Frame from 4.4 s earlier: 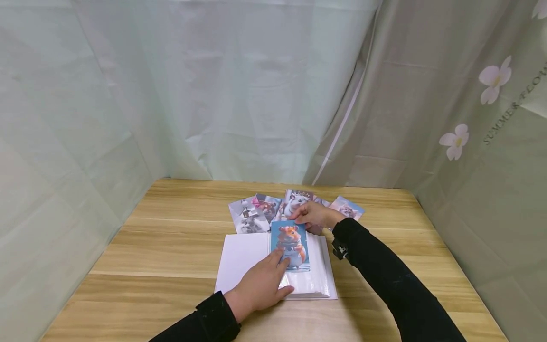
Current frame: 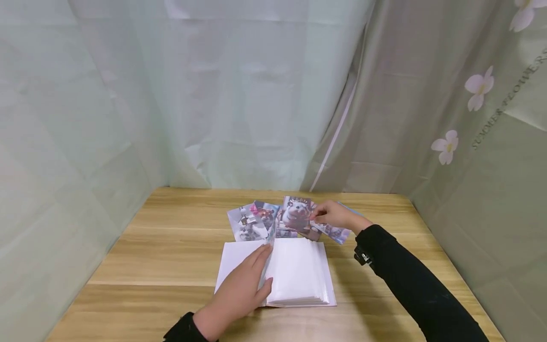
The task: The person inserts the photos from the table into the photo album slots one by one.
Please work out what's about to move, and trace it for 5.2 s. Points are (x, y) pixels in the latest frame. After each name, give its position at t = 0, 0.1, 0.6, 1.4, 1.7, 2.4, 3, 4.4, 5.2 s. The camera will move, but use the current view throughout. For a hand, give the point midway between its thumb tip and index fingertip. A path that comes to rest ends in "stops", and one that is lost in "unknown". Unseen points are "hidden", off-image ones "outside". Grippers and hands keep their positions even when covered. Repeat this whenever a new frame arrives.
white album sleeve page: (270, 256) (265, 257) (249, 265) (248, 272) stops
pastel sky kitten photo: (340, 224) (340, 224) (336, 225) (338, 223) (339, 223) (338, 223) (337, 222) (341, 217) (294, 199)
left hand: (262, 263) (256, 261) (233, 265) (224, 283) (224, 287) (226, 288) (226, 289) (235, 285) (240, 287)
right hand: (303, 222) (306, 220) (317, 217) (332, 219) (336, 213) (342, 203) (339, 215) (348, 200) (305, 185)

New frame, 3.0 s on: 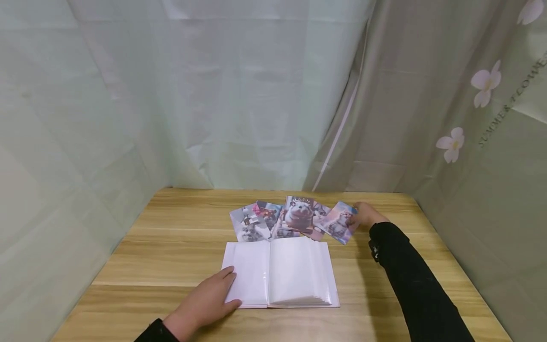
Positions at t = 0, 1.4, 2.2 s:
pastel sky kitten photo: (340, 222) (344, 217) (295, 200)
left hand: (228, 289) (237, 285) (242, 287)
right hand: (342, 214) (351, 199) (306, 185)

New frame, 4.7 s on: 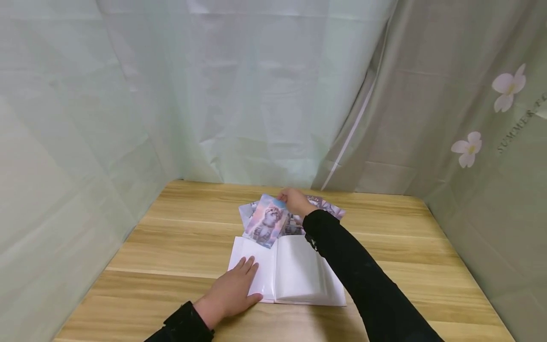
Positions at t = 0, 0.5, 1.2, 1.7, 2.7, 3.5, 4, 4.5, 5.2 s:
pastel sky kitten photo: (268, 221) (267, 221) (266, 219) (266, 220) (261, 235) (259, 246) (259, 253) stops
right hand: (276, 203) (273, 202) (272, 201) (269, 199) (257, 214) (254, 223) (253, 229) stops

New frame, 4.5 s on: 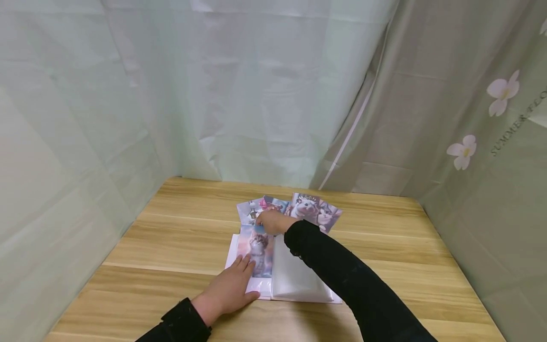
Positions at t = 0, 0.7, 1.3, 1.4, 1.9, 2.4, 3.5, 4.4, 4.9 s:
pastel sky kitten photo: (256, 251) (256, 252) (255, 255) (254, 256) (253, 261) (253, 264) stops
right hand: (251, 228) (249, 227) (247, 231) (247, 231) (245, 234) (245, 237) (249, 234) (299, 197) (320, 198)

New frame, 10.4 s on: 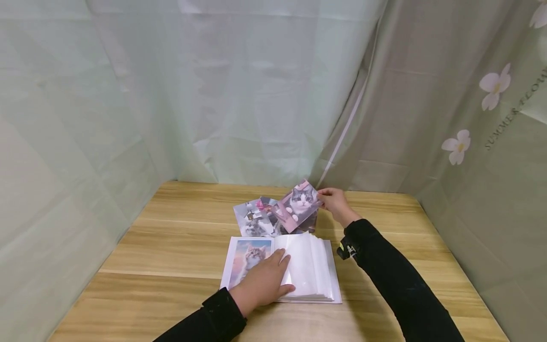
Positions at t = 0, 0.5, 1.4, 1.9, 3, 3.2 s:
right hand: (309, 195) (307, 196) (307, 201) (302, 195) (298, 194) (295, 192)

